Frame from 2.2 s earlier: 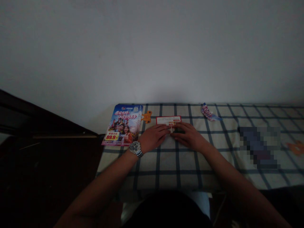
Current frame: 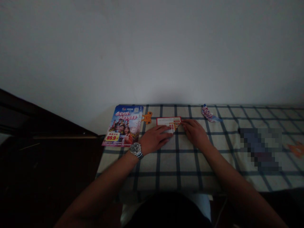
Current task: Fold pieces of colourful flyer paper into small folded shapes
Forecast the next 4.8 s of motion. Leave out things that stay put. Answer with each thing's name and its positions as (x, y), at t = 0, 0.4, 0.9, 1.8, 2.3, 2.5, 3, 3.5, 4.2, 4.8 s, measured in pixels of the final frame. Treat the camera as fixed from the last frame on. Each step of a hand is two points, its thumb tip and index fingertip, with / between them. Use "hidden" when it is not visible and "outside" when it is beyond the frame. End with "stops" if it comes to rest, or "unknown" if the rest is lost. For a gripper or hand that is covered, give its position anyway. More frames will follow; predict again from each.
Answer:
right hand: (185, 127)/(179, 123) (181, 131)/(176, 125) (178, 135)/(172, 128) (184, 127)/(180, 124) (177, 137)/(172, 130) (177, 137)/(171, 130) (176, 137)/(171, 130) (176, 138)/(171, 131) (176, 138)/(171, 133) (176, 141)/(171, 137)

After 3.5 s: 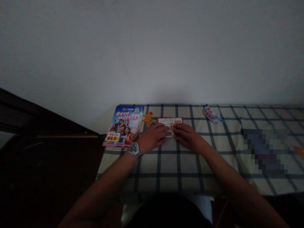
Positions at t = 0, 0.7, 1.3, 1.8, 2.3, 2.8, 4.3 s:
left hand: (167, 139)/(171, 134) (165, 138)/(170, 134) (166, 138)/(170, 136) (166, 138)/(168, 136) (166, 136)/(168, 135) (168, 133)/(169, 125) (169, 130)/(168, 126)
right hand: (177, 138)/(172, 131) (177, 139)/(172, 133) (177, 141)/(172, 137) (177, 142)/(172, 138) (176, 143)/(171, 138) (176, 143)/(170, 137) (176, 140)/(170, 136)

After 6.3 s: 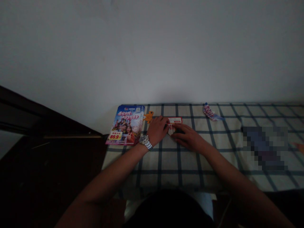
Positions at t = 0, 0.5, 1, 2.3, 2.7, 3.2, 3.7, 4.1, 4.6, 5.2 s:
left hand: (169, 126)/(169, 123) (169, 125)/(168, 123) (169, 127)/(168, 124) (169, 139)/(172, 131) stops
right hand: (177, 141)/(172, 138) (176, 141)/(171, 135) (176, 140)/(170, 135) (177, 134)/(171, 127) (175, 131)/(170, 125) (175, 131)/(170, 126) (175, 131)/(171, 126) (176, 131)/(172, 125) (176, 131)/(171, 127) (174, 132)/(169, 126)

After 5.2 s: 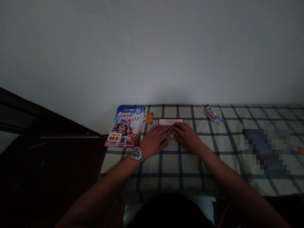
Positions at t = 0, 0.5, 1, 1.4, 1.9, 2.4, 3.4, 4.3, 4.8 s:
left hand: (169, 142)/(174, 132) (169, 141)/(172, 133) (167, 145)/(172, 137) (166, 145)/(172, 138) (167, 145)/(172, 138) (168, 146)/(172, 140) (167, 144)/(171, 137) stops

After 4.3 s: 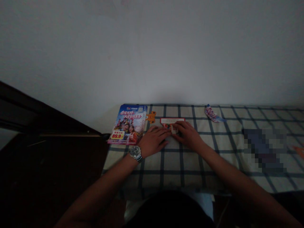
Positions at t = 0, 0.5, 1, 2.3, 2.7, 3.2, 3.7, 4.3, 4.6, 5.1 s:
left hand: (169, 142)/(173, 134) (166, 139)/(173, 134) (165, 139)/(171, 134) (163, 136)/(168, 131) (162, 134)/(168, 128) (162, 133)/(166, 127) (161, 133)/(166, 127) (163, 133)/(165, 126) stops

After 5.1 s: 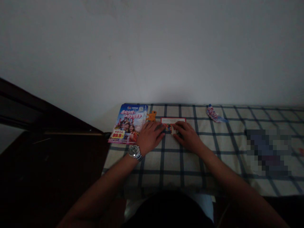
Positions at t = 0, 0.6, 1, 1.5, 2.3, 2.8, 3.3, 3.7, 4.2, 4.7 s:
left hand: (164, 134)/(167, 127) (164, 134)/(167, 127) (164, 134)/(167, 127) (169, 140)/(173, 132) (169, 140)/(173, 134) (170, 141)/(174, 134) (169, 140)/(173, 133) (170, 141)/(174, 131) (170, 141)/(173, 130) (170, 140)/(171, 131)

